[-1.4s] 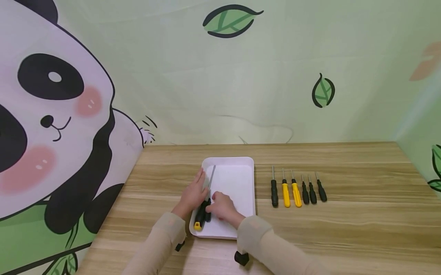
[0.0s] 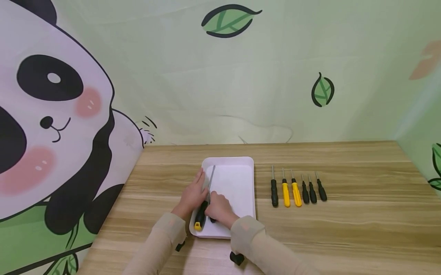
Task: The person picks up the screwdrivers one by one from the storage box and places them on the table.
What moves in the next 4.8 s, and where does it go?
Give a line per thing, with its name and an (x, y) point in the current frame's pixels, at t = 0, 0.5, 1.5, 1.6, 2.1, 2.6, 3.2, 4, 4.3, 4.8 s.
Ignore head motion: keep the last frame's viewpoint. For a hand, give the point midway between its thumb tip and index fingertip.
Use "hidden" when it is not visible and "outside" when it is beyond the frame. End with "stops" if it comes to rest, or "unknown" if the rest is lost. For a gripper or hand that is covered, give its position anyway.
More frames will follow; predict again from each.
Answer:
small black screwdriver: (211, 212) (213, 209) (221, 202) (222, 201) (225, 195) (229, 190) (235, 185) (252, 177) (260, 176) (274, 175)
right hand: (208, 200) (209, 200) (218, 194) (218, 193) (221, 187) (224, 182) (230, 177) (246, 171) (254, 169) (266, 167)

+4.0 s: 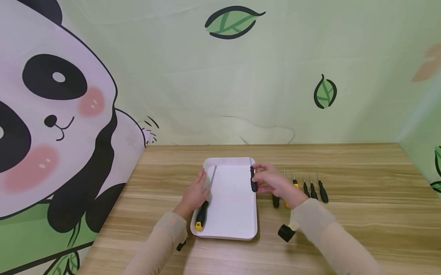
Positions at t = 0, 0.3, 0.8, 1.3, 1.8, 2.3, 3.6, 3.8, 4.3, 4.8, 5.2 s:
small black screwdriver: (253, 178) (262, 177) (275, 176) (285, 175) (293, 174) (304, 174) (331, 184) (331, 185) (332, 188) stops
right hand: (247, 171) (255, 170) (268, 168) (277, 168) (285, 167) (294, 167) (318, 175) (318, 177) (318, 181) stops

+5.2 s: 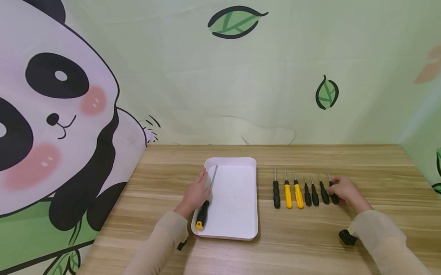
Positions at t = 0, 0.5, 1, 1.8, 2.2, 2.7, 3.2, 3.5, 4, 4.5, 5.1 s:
right hand: (319, 184) (318, 183) (320, 183) (317, 174) (309, 171) (298, 170) (286, 171) (278, 174) (266, 178) (254, 182) (242, 186)

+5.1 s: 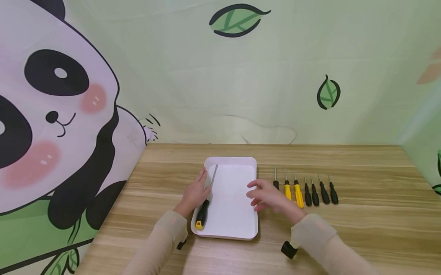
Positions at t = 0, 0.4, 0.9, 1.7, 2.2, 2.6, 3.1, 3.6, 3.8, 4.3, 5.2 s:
right hand: (243, 186) (233, 189) (225, 192) (214, 196) (209, 199) (206, 200) stops

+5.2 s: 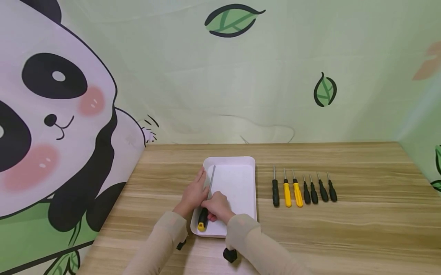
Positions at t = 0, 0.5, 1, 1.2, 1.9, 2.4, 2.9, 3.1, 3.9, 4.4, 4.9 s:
large black and yellow screwdriver: (207, 203) (207, 203) (206, 204) (207, 204) (208, 203) (209, 204) (211, 204) (211, 202) (216, 197) (219, 194) (223, 190)
right hand: (204, 200) (205, 200) (205, 201) (204, 201) (205, 201) (205, 201) (205, 200) (207, 198) (212, 195) (215, 192) (219, 188)

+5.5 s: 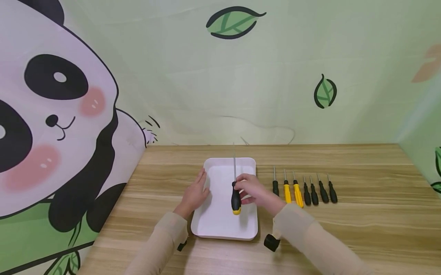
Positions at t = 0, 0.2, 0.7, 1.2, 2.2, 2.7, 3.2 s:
large black and yellow screwdriver: (235, 184) (239, 183) (251, 181) (266, 176) (296, 174) (313, 173) hidden
right hand: (231, 181) (234, 180) (247, 178) (260, 174) (287, 170) (302, 172) unknown

